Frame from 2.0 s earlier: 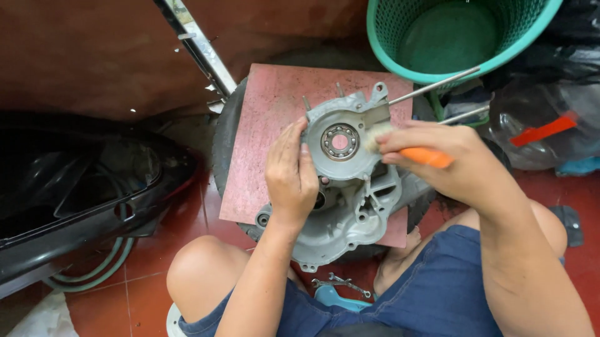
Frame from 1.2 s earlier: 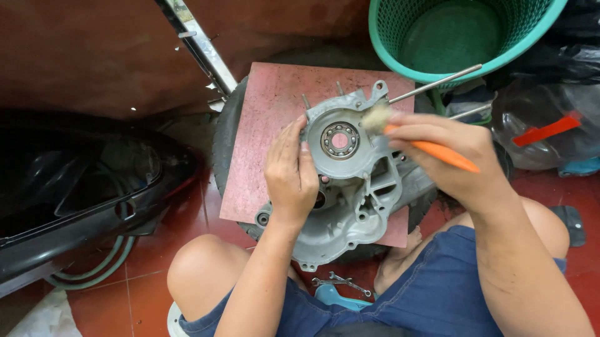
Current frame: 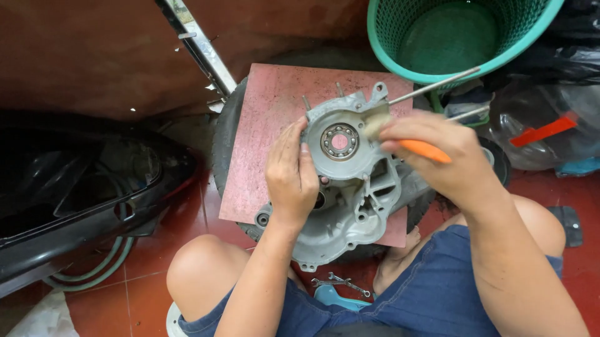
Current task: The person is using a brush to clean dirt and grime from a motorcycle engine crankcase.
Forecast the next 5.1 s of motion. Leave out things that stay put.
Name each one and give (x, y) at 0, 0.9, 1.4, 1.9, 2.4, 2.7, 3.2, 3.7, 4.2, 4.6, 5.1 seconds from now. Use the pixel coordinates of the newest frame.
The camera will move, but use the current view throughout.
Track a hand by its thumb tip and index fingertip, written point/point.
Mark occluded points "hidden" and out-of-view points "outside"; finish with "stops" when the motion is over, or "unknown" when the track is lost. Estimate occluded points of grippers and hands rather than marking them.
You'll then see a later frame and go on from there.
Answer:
orange-handled paintbrush: (410, 143) (410, 144) (430, 135) (430, 136) (414, 139) (417, 141) (418, 129) (481, 134) (460, 111) (413, 87) (416, 70)
grey metal engine crankcase: (347, 182) (347, 181) (347, 183) (346, 181) (346, 180) (346, 182) (347, 181) (346, 169) (338, 154) (331, 144) (328, 137)
left hand: (301, 147)/(303, 122) (302, 147)/(302, 122) (302, 147)/(302, 123) (302, 146)/(302, 122) (301, 145)/(302, 120) (301, 146)/(302, 121) (301, 146)/(301, 122) (303, 135)/(289, 101) (287, 118)/(283, 85) (283, 110)/(287, 93) (279, 107)/(284, 94)
right hand: (383, 150)/(380, 135) (385, 155)/(383, 141) (401, 141)/(402, 125) (401, 147)/(400, 132) (389, 150)/(386, 139) (392, 152)/(387, 141) (393, 139)/(389, 131) (452, 131)/(453, 129) (442, 104)/(442, 105) (392, 89)/(399, 93) (395, 69)/(404, 67)

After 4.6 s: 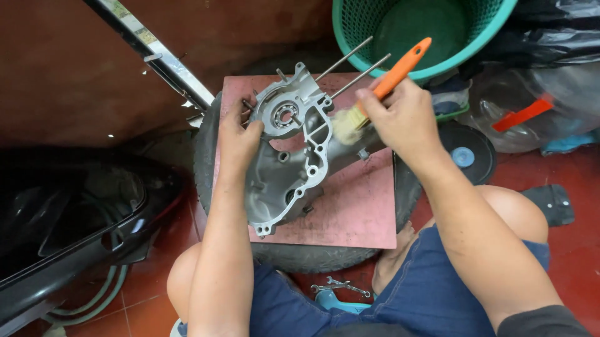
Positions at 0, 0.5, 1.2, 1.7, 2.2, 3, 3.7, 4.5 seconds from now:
orange-handled paintbrush: (382, 89) (383, 72) (404, 70) (403, 73) (400, 94) (404, 117) (334, 237) (334, 254)
grey metal engine crankcase: (309, 153) (306, 146) (309, 141) (311, 147) (305, 169) (316, 179) (314, 177) (314, 182)
left hand: (256, 124)/(258, 106) (253, 121)/(257, 107) (254, 121)/(253, 119) (261, 128)/(244, 105) (258, 143)/(246, 118) (286, 169)/(288, 158) (267, 163)/(273, 155) (274, 172)/(278, 161)
right hand: (362, 93)/(369, 97) (363, 73)/(371, 70) (389, 64)/(393, 73) (398, 63)/(401, 70) (391, 87)/(399, 92) (393, 114)/(399, 112) (327, 242)/(312, 231) (326, 254)/(316, 252)

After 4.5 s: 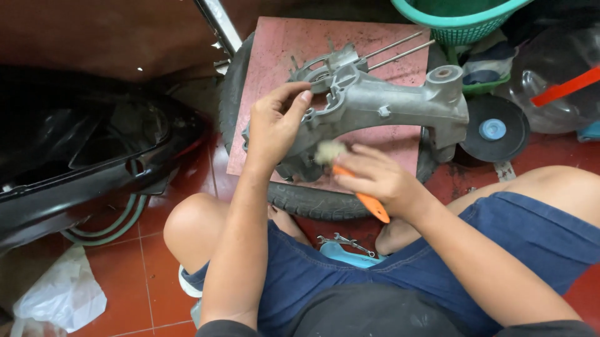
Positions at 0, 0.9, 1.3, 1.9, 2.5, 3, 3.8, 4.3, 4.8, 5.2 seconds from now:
orange-handled paintbrush: (354, 184) (379, 143) (389, 139) (364, 161) (352, 167) (360, 168) (363, 150) (365, 144) (374, 129) (369, 147)
left hand: (306, 94)/(311, 85) (307, 95)/(312, 86) (312, 96)/(317, 88) (310, 95)/(315, 88) (313, 94)/(319, 88) (310, 94)/(316, 88) (320, 100)/(324, 92) (316, 94)/(321, 87) stops
right hand: (346, 184)/(336, 181) (375, 138)/(365, 133) (379, 135)/(374, 126) (365, 172)/(344, 154) (339, 166)/(331, 161) (348, 174)/(341, 162) (339, 155)/(338, 148) (334, 148)/(336, 142) (352, 130)/(349, 125) (343, 145)/(344, 141)

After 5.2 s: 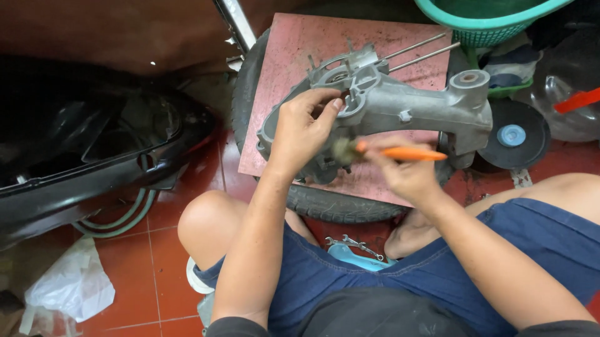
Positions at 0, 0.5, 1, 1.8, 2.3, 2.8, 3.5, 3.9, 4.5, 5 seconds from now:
orange-handled paintbrush: (387, 152) (392, 148) (385, 150) (395, 142) (429, 165) (483, 172) (439, 134) (493, 120) (441, 112) (433, 102)
grey metal engine crankcase: (364, 110) (366, 109) (365, 108) (367, 112) (396, 145) (427, 160) (384, 131) (388, 125) (374, 122) (363, 118)
left hand: (337, 99)/(342, 92) (362, 131)/(335, 122) (362, 127)/(330, 125) (366, 127)/(331, 126) (387, 145)/(346, 137) (391, 149)/(365, 164) (353, 124)/(335, 142) (353, 112)/(333, 129) (334, 109)/(318, 128) (292, 104)/(290, 101)
right hand: (361, 149)/(362, 144) (366, 145)/(367, 142) (368, 145)/(370, 143) (408, 119)/(394, 134) (442, 151)/(431, 161) (479, 147)/(464, 160) (436, 109)/(415, 128) (509, 81)/(490, 92) (433, 72)/(445, 65) (414, 57)/(462, 34)

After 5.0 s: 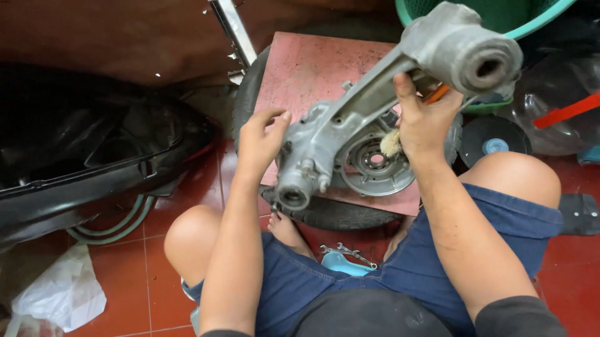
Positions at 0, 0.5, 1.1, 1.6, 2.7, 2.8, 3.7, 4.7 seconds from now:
orange-handled paintbrush: (417, 112) (427, 75) (439, 104) (437, 117) (373, 103) (379, 92) (366, 114) (378, 124)
grey metal engine crankcase: (354, 126) (349, 124) (363, 139) (363, 146) (352, 153) (354, 152) (347, 128) (348, 134)
left hand: (290, 113)/(287, 110) (313, 155)/(286, 136) (333, 146)/(309, 126) (327, 139)/(307, 117) (292, 109)/(309, 121) (286, 108)/(314, 128) (294, 113)/(308, 124) (293, 119)/(304, 115)
right hand: (399, 72)/(440, 53) (396, 41)/(435, 51) (418, 68)/(445, 77) (421, 85)/(433, 96) (349, 103)/(362, 107) (356, 88)/(366, 93) (341, 108)/(354, 121) (350, 116)/(372, 137)

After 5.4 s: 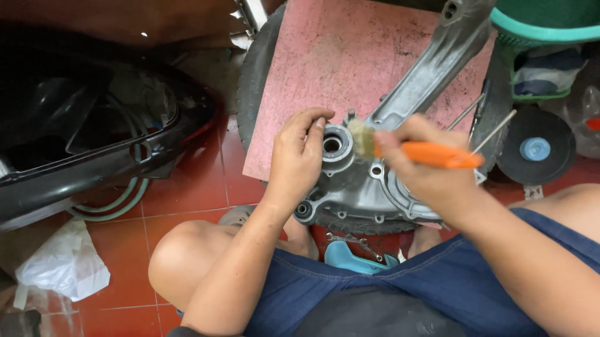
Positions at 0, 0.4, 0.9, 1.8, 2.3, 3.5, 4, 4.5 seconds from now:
orange-handled paintbrush: (411, 150) (388, 216) (391, 218) (396, 112) (367, 104) (338, 142) (372, 123) (384, 129)
left hand: (319, 121)/(333, 116) (323, 118)/(338, 111) (328, 109)/(344, 103) (283, 113)/(329, 114) (283, 117)/(333, 114) (284, 114)/(329, 108) (286, 106)/(336, 104) (296, 95)/(346, 103)
right hand: (380, 134)/(397, 153) (366, 197)/(379, 208) (349, 213)/(365, 195) (352, 131)/(354, 123) (324, 114)/(335, 124) (304, 160)/(312, 158) (329, 127)/(336, 126) (341, 141)/(352, 143)

